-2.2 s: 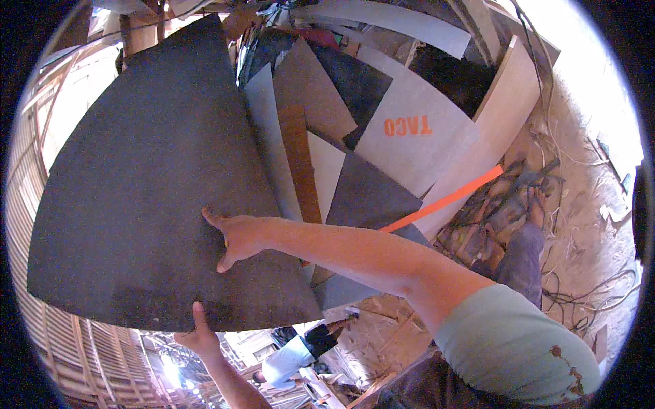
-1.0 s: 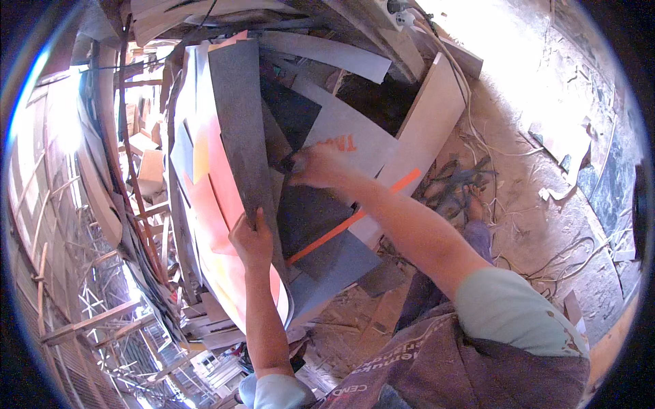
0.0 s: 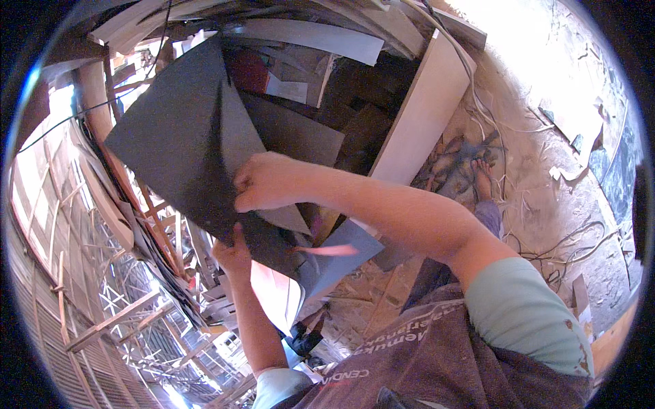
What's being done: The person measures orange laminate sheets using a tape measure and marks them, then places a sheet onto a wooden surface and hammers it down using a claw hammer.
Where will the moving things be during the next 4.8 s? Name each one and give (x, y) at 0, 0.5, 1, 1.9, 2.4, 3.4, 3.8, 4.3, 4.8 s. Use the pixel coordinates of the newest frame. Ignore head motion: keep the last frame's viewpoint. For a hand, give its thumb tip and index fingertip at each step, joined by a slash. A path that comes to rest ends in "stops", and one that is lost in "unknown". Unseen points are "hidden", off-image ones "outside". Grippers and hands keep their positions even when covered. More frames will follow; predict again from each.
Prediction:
dark gray laminate sheet: (179, 143) (239, 143) hidden hidden hidden hidden hidden hidden hidden
light gray TACO laminate offcut: (246, 148) (273, 156) hidden hidden hidden hidden hidden hidden hidden
stack of colored laminate sheets: (274, 291) (214, 191) (257, 192) (362, 309) stops
yellow tape measure: (324, 163) (305, 173) (407, 138) hidden hidden hidden hidden hidden hidden
left hand: (238, 225)/(234, 222) (273, 214)/(270, 206) (346, 244)/(336, 228) (417, 228)/(414, 227) (551, 159)/(548, 157) unknown
right hand: (243, 203)/(257, 196) (272, 155)/(276, 162) (387, 122)/(390, 132) (503, 291)/(503, 286) (607, 260)/(605, 258) unknown

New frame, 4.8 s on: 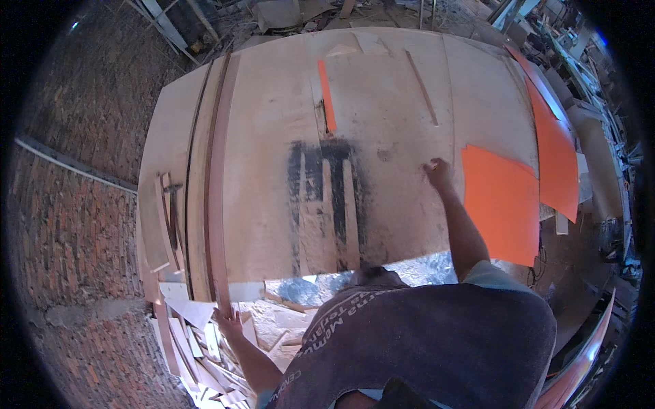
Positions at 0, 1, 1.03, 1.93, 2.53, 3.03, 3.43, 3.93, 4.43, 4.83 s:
yellow tape measure: hidden hidden hidden hidden hidden (469, 314) (529, 296) (577, 264) (588, 219) (586, 215)
long reddish-brown strip: (218, 169) (242, 144) (245, 145) (275, 147) (286, 145) stops
left hand: (214, 308)/(218, 306) (264, 268)/(260, 259) (268, 265)/(264, 257) (238, 282)/(241, 273) (323, 298)/(326, 295) (466, 307)/(462, 308) (525, 255)/(522, 256) (539, 196)/(532, 186) (541, 218)/(539, 199) (535, 217)/(532, 199)
right hand: (425, 167)/(435, 162) (429, 124)/(438, 122) (428, 127)/(436, 124) (330, 247)/(336, 237) (375, 317)/(379, 309) (464, 322)/(483, 293) (522, 295)/(521, 290) (575, 264)/(575, 265) (587, 217)/(586, 216) (584, 214)/(584, 213)

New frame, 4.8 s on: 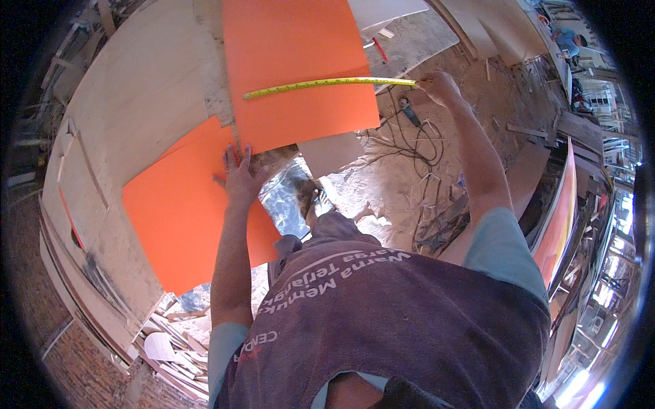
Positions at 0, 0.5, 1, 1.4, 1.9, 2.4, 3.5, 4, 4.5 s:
yellow tape measure: (426, 84) (415, 70) (407, 75) (401, 78) (395, 82) (394, 82) (399, 76) (364, 101) (258, 239)
long orange laminate sheet: (297, 63) (292, 66) (291, 65) (285, 66) (287, 62) (289, 60) (274, 55) (222, 100) (208, 115)
left hand: (266, 170)/(247, 147) (256, 147)/(263, 151) (261, 139)/(255, 137) (256, 140)/(243, 136) (253, 141)/(240, 137) (253, 139)/(239, 134) (221, 151)/(211, 145) (192, 217)/(190, 215) (199, 327)/(199, 322)
right hand: (418, 85)/(421, 82) (409, 70)/(413, 71) (403, 77)/(407, 77) (397, 80)/(400, 78) (390, 84)/(391, 83) (390, 84)/(391, 82) (390, 69)/(390, 71) (350, 82)/(351, 81) (239, 238)/(237, 229)

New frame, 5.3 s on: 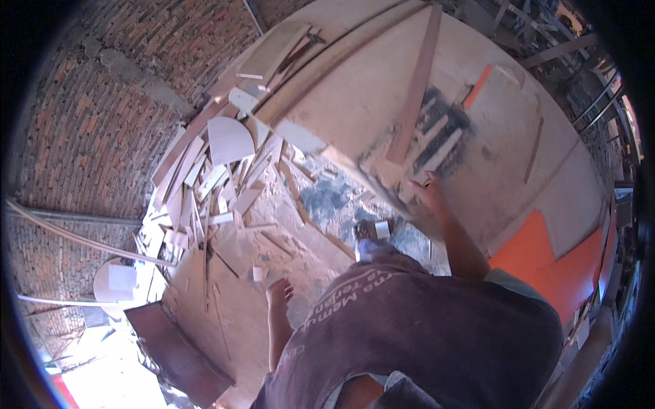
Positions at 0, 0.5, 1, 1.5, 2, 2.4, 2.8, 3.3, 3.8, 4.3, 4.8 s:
yellow tape measure: hidden hidden hidden (343, 160) (424, 232) (493, 297) (523, 345) (553, 330) (553, 339) stops
long reddish-brown strip: (418, 87) (415, 76) (357, 61) stops
long orange laminate sheet: (571, 276) (571, 276) (571, 276) (571, 276) (571, 276) (571, 276) (571, 276) (571, 276) (569, 289) (578, 287) (536, 274)
left hand: (284, 283)/(283, 281) (260, 197)/(260, 195) (277, 107)/(279, 94) (338, 141)/(343, 152) (434, 214)/(435, 233) (505, 285)/(502, 295) (512, 294)/(505, 292) (490, 282)/(487, 268) (490, 292)/(493, 276) (513, 296)/(506, 291) (491, 291)/(492, 277)
right hand: (411, 183)/(428, 173) (379, 133)/(405, 126) (282, 130)/(317, 115) (332, 159)/(345, 155) (419, 249)/(439, 236) (483, 295)/(498, 291) (516, 342)/(526, 342) (549, 332)/(558, 330) (528, 329)/(531, 336) (552, 325)/(553, 314) (512, 317)/(510, 309)

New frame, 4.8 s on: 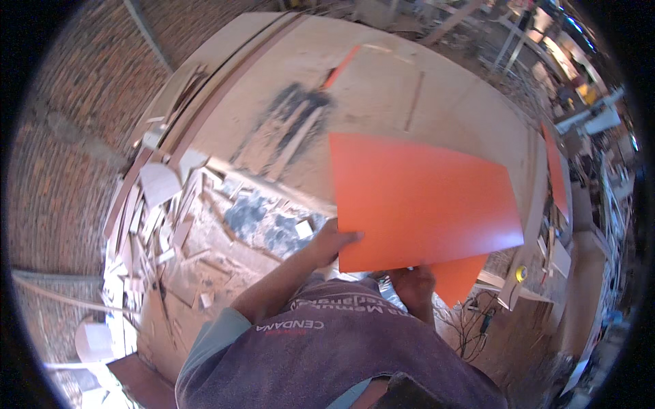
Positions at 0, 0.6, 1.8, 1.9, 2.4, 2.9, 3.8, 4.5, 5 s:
long orange laminate sheet: (425, 202) (311, 155) (222, 151) (225, 151) (264, 156) (261, 145) (282, 154) (316, 162) (316, 162)
stack of short orange laminate sheets: (457, 280) (457, 280) (457, 280) (457, 280) (457, 280) (457, 280) (457, 280) (448, 219) (453, 206)
left hand: (358, 233)/(363, 222) (220, 182)/(227, 169) (176, 198)/(181, 182) (176, 195)/(179, 178) (172, 183)/(178, 167) (171, 154)/(176, 146) (225, 175)/(227, 170) (286, 205)/(307, 174) (280, 196)/(305, 170)
right hand: (419, 259)/(413, 251) (346, 178)/(344, 180) (216, 168)/(220, 169) (217, 171)/(221, 171) (305, 213)/(307, 211) (269, 189)/(272, 188) (284, 228)/(286, 231) (435, 261)/(439, 269) (399, 270)/(398, 268)

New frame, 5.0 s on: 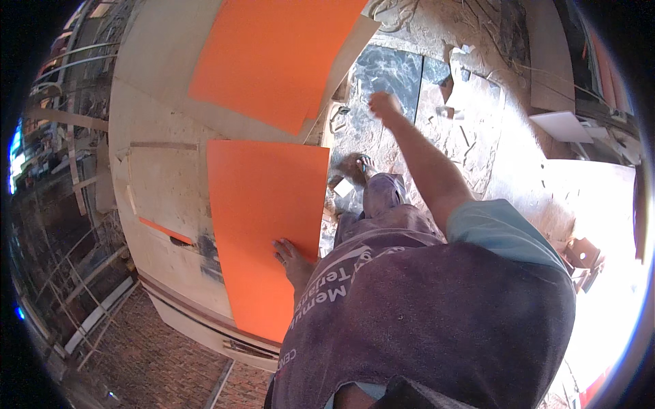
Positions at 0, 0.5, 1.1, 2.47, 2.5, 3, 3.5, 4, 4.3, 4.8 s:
long orange laminate sheet: (266, 225) (266, 225) (266, 225) (273, 264) (271, 265) (264, 267) (253, 261) (249, 255) (245, 257) (230, 247)
small red-handled tool with black hook: hidden (378, 111) (360, 96) hidden hidden hidden hidden hidden hidden hidden
left hand: (314, 256)/(280, 240) (316, 260)/(281, 242) (320, 258)/(285, 241) (317, 320)/(293, 315) (316, 322)/(293, 316) (297, 331)/(283, 325) (294, 326)/(280, 319) (290, 323)/(276, 318) (286, 323)/(272, 318) (271, 313)/(256, 308)
right hand: (368, 96)/(366, 97) (385, 93)/(380, 100) (354, 95)/(355, 98) (323, 191)/(322, 180) (323, 191)/(322, 180) (316, 201)/(314, 184) (297, 207)/(298, 196) (291, 204)/(293, 192) (284, 204)/(286, 193) (257, 195)/(259, 185)

